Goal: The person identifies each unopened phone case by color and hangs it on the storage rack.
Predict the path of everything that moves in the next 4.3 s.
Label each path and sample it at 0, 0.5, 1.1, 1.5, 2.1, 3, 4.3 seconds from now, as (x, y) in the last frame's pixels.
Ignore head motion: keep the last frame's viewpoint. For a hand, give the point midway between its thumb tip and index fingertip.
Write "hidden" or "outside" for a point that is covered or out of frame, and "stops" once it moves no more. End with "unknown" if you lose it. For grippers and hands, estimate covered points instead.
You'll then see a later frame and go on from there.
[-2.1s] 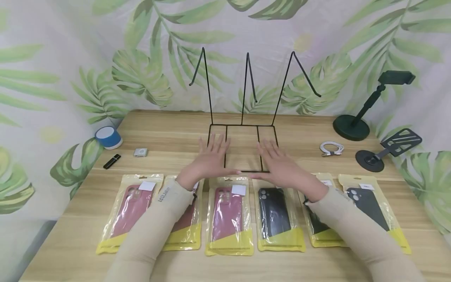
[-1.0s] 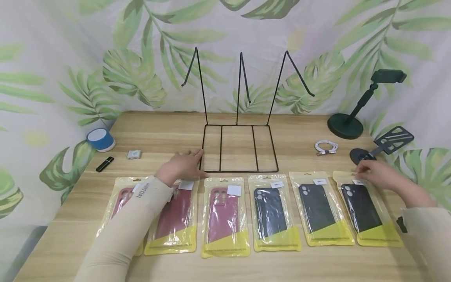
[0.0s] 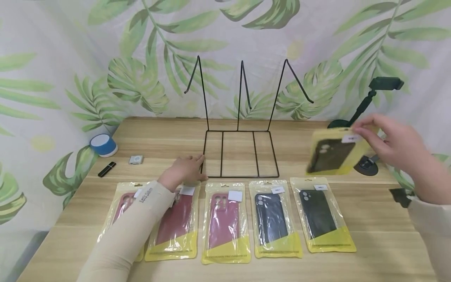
black phone case in yellow pouch: (334, 154) (298, 132) (285, 113) (281, 100) (278, 91) stops
black phone case in yellow pouch: (321, 215) (321, 215) (321, 215) (321, 215) (321, 215) (321, 215) (315, 185)
right hand: (342, 130) (308, 102) (293, 83) (286, 72) (281, 65) (299, 170) (318, 152)

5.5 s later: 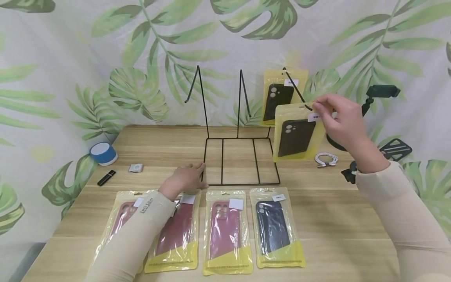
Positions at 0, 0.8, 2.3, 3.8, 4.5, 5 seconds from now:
black phone case in yellow pouch: (297, 135) (283, 114) (280, 103) stops
black phone case in yellow pouch: (276, 227) (276, 227) (276, 227) (279, 215) (292, 184) (302, 143)
right hand: (304, 106) (290, 85) (276, 176) (286, 175) (307, 157) (327, 112)

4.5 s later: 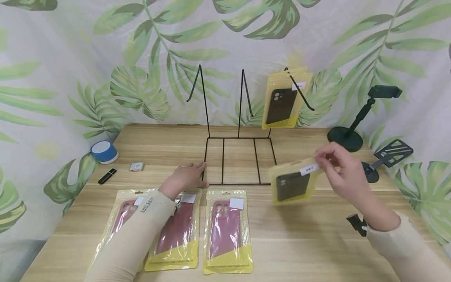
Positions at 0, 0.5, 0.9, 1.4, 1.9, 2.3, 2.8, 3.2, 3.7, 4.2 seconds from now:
black phone case in yellow pouch: (294, 183) (304, 143) (299, 138) (289, 123) (283, 113) (280, 108) (285, 110) stops
right hand: (308, 157) (330, 112) (322, 105) (309, 94) (302, 84) (301, 82) (269, 167) (265, 174) unknown

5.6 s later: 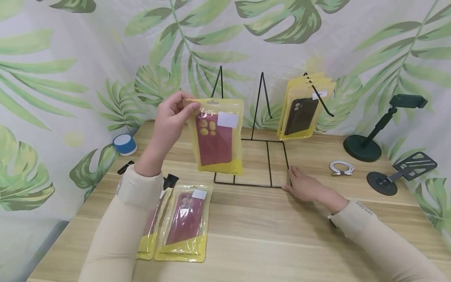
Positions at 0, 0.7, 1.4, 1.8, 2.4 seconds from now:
pink-red phone case in yellow pouch: (216, 137) (217, 124) (221, 109) (222, 103) hidden
left hand: (191, 106) (197, 95) (200, 84) (203, 79) unknown

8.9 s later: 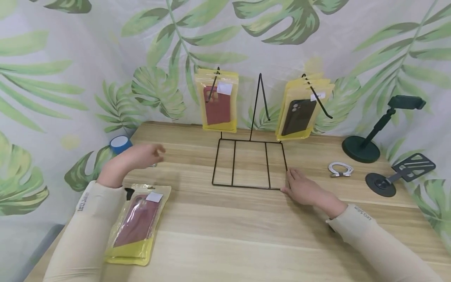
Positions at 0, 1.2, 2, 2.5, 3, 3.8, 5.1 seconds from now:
pink-red phone case in yellow pouch: (137, 222) (137, 222) (166, 188) (207, 148) (213, 135) (210, 122) hidden
left hand: (159, 153) (132, 189) (147, 157) (177, 120) (189, 104) (193, 92) unknown

